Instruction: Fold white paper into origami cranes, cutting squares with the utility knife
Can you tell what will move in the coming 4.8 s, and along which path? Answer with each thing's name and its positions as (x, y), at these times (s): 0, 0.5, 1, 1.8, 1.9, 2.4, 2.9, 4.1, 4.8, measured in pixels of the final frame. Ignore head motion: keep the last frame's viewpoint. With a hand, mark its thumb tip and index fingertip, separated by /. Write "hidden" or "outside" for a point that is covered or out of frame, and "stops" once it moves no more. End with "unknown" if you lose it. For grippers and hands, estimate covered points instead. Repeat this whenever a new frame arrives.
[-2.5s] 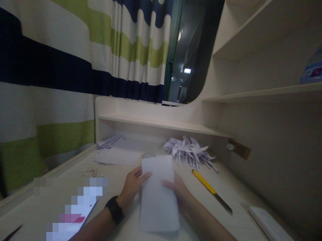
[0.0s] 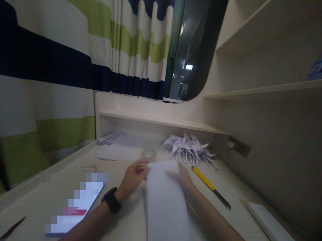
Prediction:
white paper sheet: (166, 199) (165, 202) (162, 201) (164, 170) (164, 166) (168, 162) (169, 169) (168, 170) (165, 168)
left hand: (151, 168)/(150, 164) (151, 169)/(150, 164) (150, 167)/(149, 163) (155, 145)/(155, 141) (157, 142)/(157, 138) (160, 141)/(159, 138) (160, 141)/(160, 138) (159, 141)/(160, 138) (158, 139)/(157, 137)
right hand: (167, 172)/(171, 164) (171, 166)/(172, 168) (171, 166)/(171, 167) (176, 156)/(176, 149) (177, 153)/(177, 146) (178, 147)/(177, 144) (180, 144)/(178, 143) (184, 141)/(184, 144) (181, 143)/(181, 149)

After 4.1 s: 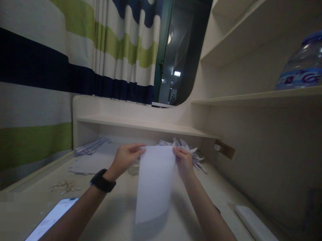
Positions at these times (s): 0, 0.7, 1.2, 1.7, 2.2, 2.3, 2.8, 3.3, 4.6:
white paper sheet: (155, 182) (153, 180) (152, 177) (154, 170) (156, 167) (157, 166) (161, 170) (161, 167) (159, 173)
left hand: (146, 150)/(147, 146) (144, 148)/(144, 144) (143, 147)/(142, 143) (145, 143)/(144, 141) (148, 139)/(148, 138) (148, 139)/(148, 139) (146, 137)/(147, 141) (149, 142)/(149, 145) (147, 142)/(150, 142)
right hand: (173, 148)/(173, 150) (169, 150)/(169, 156) (168, 150)/(167, 156) (167, 150)/(168, 157) (169, 149)/(169, 157) (169, 149)/(169, 157) (170, 151)/(170, 158) (169, 151)/(168, 158) (166, 156)/(169, 165)

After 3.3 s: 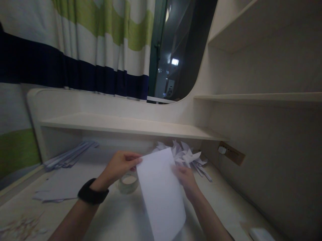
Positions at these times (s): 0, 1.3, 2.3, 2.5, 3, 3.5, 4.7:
white paper sheet: (162, 193) (160, 203) (154, 214) (154, 220) (148, 224) (149, 223) (157, 216)
left hand: (144, 159)/(145, 160) (142, 160)/(146, 155) (148, 172)/(148, 175) (153, 182)/(155, 180) (153, 192)/(152, 196) (151, 189)/(150, 193) (146, 186)/(142, 191)
right hand: (172, 167)/(170, 174) (168, 176)/(172, 186) (162, 187)/(169, 196) (160, 191)/(166, 200) (160, 198)/(170, 204) (175, 196)/(181, 201) (171, 189)/(181, 195)

